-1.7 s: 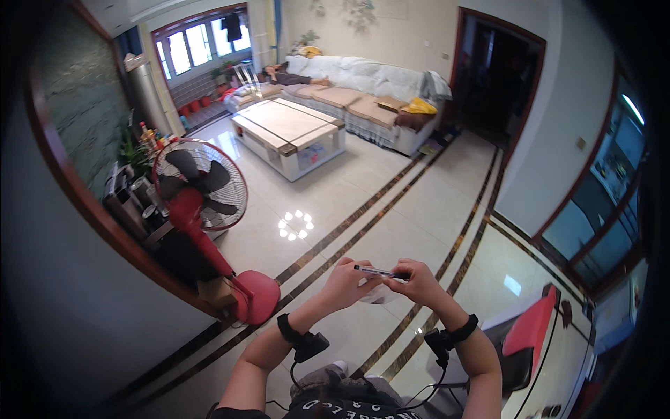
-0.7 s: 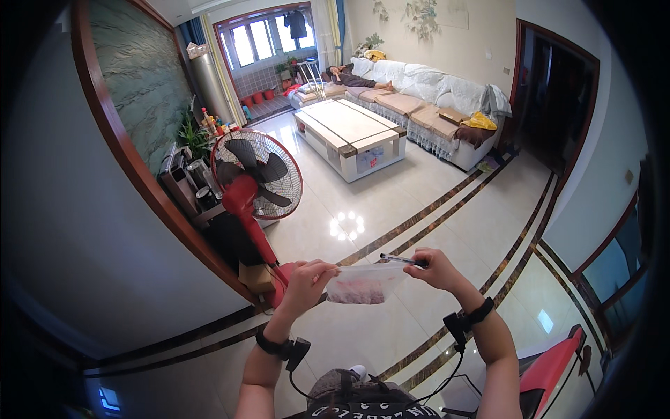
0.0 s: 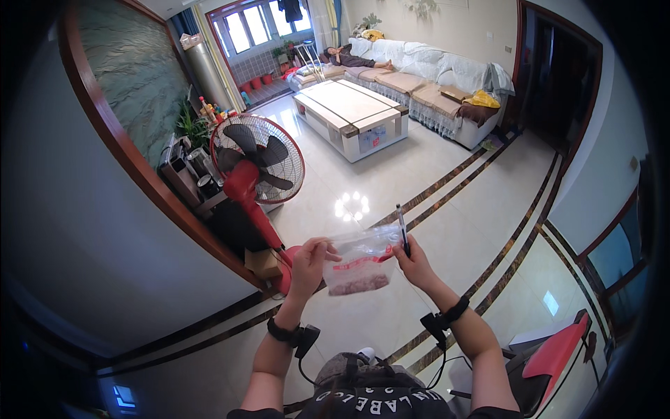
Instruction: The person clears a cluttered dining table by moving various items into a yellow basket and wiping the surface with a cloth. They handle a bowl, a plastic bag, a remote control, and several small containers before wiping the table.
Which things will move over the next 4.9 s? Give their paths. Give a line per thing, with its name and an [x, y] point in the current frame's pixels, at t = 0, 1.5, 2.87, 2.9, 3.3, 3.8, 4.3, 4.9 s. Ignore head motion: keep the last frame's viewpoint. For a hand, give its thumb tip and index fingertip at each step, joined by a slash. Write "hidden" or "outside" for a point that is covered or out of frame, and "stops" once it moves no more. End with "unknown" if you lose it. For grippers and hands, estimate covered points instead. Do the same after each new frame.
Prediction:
clear zip bag of peanuts: [359, 262] [365, 245] [483, 304] [480, 299] [421, 267] [456, 285] outside hidden
black and clear pen: [403, 229] [416, 231] [524, 312] [522, 306] [476, 257] [498, 284] hidden hidden
left hand: [325, 243]/[332, 241] [348, 257]/[344, 257] [469, 303]/[470, 269] [466, 298]/[465, 266] [403, 265]/[383, 236] [437, 272]/[441, 264] [519, 414]/[525, 409] unknown
right hand: [394, 247]/[395, 249] [406, 247]/[403, 258] [509, 314]/[510, 304] [508, 309]/[507, 298] [458, 263]/[464, 249] [480, 291]/[478, 288] outside unknown

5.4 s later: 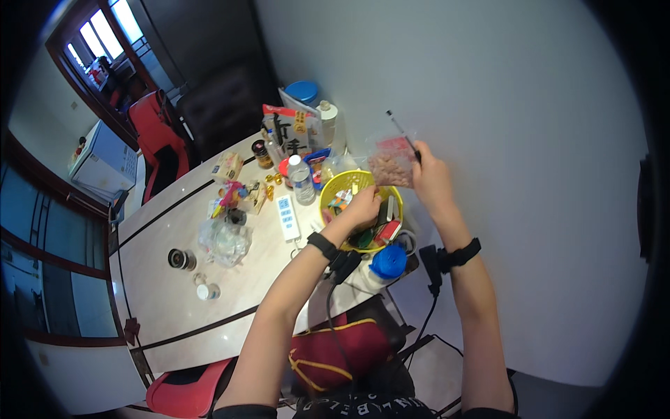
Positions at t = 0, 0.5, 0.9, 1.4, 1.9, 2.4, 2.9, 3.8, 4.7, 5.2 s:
clear zip bag of peanuts: [390, 161] [388, 171] [371, 192] [367, 195] [363, 193] [371, 188] stops
black and clear pen: [404, 136] [384, 155] [354, 178] [355, 176] [359, 174] [361, 231] hidden hidden hidden hidden
left hand: [379, 196]/[378, 191] [377, 200]/[379, 200] [377, 227]/[380, 221] [353, 204]/[352, 198] [342, 206]/[349, 187] [336, 235]/[339, 228] [335, 255]/[330, 226] [345, 279]/[338, 273] [333, 269]/[331, 260] [295, 243]/[285, 226]
right hand: [415, 161]/[414, 145] [405, 173]/[400, 154] [374, 182]/[371, 176] [373, 182]/[370, 179] [366, 190]/[371, 178] [373, 238]/[375, 228] [351, 237]/[352, 234] [349, 242]/[349, 240] [350, 249]/[349, 246] [351, 250]/[351, 249]

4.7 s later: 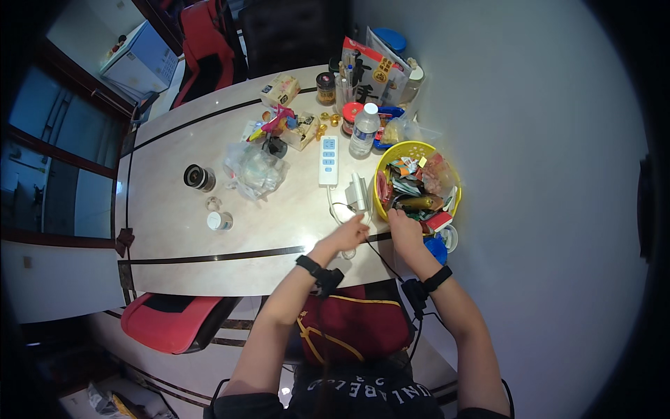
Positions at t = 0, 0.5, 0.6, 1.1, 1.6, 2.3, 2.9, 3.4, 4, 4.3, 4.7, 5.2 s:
white and blue power strip: [329, 160] [341, 165] [342, 165] [353, 183] [359, 179] [356, 173] stops
small white plastic stand: [356, 194] [363, 209] stops
crumpled translucent plastic bag: [254, 170] [254, 170] [254, 170] [254, 170] [254, 170] [262, 164] [280, 154] [389, 150] [410, 170] [408, 174] [407, 172] [413, 175]
left hand: [366, 236]/[367, 225] [336, 196]/[332, 175] [338, 199]/[333, 177] [345, 216]/[340, 193] [350, 214]/[345, 191] [260, 181]/[251, 164] [260, 152]/[260, 140] [361, 135]/[357, 128] [402, 151]/[400, 145] [398, 171]/[397, 143] [400, 186]/[400, 159] [268, 151]/[261, 138]
right hand: [394, 223]/[395, 219] [395, 225]/[396, 224] [395, 224]/[396, 223] [395, 222]/[395, 220] [395, 221]/[394, 220] [403, 219]/[402, 218] [388, 187]/[396, 187] [414, 159]/[407, 157] [411, 184]/[416, 163] [418, 193]/[421, 173] [410, 185]/[418, 158] [312, 232]/[313, 206]

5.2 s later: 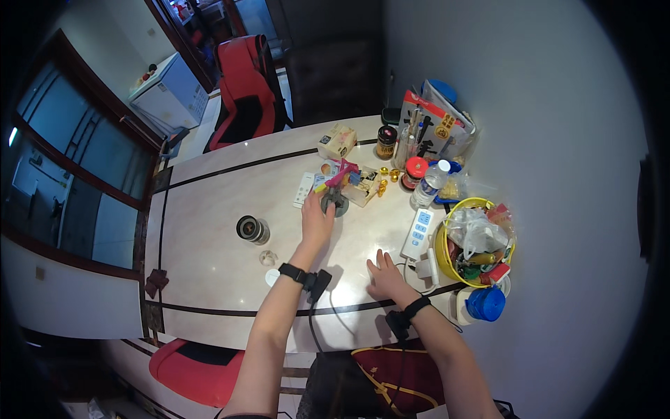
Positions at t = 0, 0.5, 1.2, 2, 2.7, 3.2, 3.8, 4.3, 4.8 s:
pink snack bag with blue clip: [337, 176] [329, 168] [361, 293] [437, 307] [469, 287] [473, 318] [506, 220] [496, 225] [520, 204]
left hand: [331, 206]/[323, 192] [318, 182]/[319, 173] [340, 332]/[328, 294] [392, 299]/[395, 280] [439, 311]/[448, 283] [443, 342]/[452, 309] [481, 255]/[480, 239] [483, 255]/[478, 236] [457, 249]/[466, 241]
right hand: [370, 287]/[371, 261] [370, 292]/[372, 264] [394, 276]/[408, 233] [475, 309]/[510, 266] [507, 305]/[521, 268] [490, 311]/[495, 300] [514, 213]/[529, 202] [491, 236]/[492, 216] [526, 226]/[525, 212]

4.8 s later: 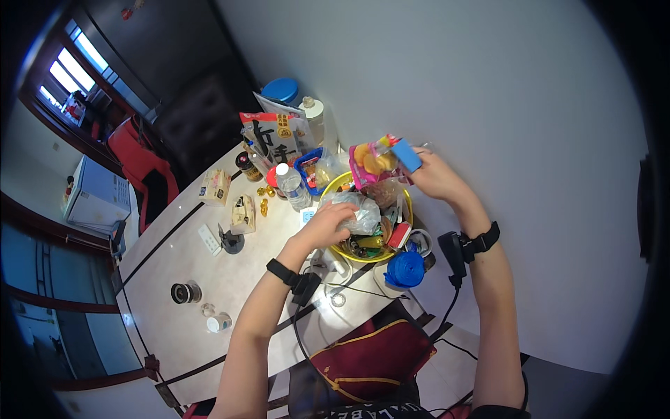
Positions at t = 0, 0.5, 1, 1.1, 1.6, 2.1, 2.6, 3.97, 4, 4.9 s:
crumpled translucent plastic bag: [354, 213] [350, 214] [347, 198] [351, 200] [352, 211] stops
pink snack bag with blue clip: [378, 161] [378, 195] [374, 207] [378, 205] [390, 207] [386, 203] [400, 201] stops
dark maroon cloth: [152, 367] [152, 367] [152, 367] [152, 367] [152, 367] [152, 367] [152, 367] [152, 367] [152, 367] [164, 360]
left hand: [345, 233]/[351, 221] [341, 218]/[343, 213] [336, 184]/[330, 174] [347, 205]/[345, 193] [382, 225]/[379, 217] [346, 225]/[340, 201] [310, 282]/[302, 259] outside outside [111, 376]/[104, 365]
right hand: [400, 178]/[393, 165] [381, 199]/[384, 197] [382, 195]/[382, 191] [389, 193]/[387, 186] [391, 197]/[398, 190] [401, 207]/[410, 186] [366, 260]/[358, 235] outside outside [167, 358]/[173, 353]

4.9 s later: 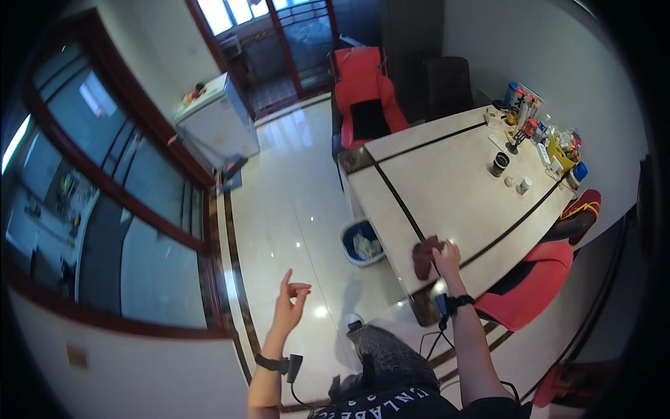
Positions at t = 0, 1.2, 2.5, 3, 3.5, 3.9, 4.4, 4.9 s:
dark maroon cloth: [426, 257] [376, 158] [420, 171] [425, 140] [466, 194] [470, 131] [466, 130] [492, 124]
beige tissue pack: [494, 118] [494, 118] [494, 118] [494, 118] [494, 118] [494, 123] [482, 115] [478, 111]
left hand: [305, 291]/[290, 269] [339, 132]/[348, 125] [416, 131]/[420, 136] [443, 114]/[447, 119] [480, 111]/[487, 114] [484, 122]/[500, 122] [474, 114]/[487, 115] [472, 111]/[477, 110]
right hand: [433, 251]/[447, 241] [372, 166]/[374, 159] [409, 166]/[417, 166] [407, 142]/[417, 137] [456, 188]/[465, 191] [461, 131]/[466, 130] [456, 127]/[461, 125] [486, 124]/[490, 123]

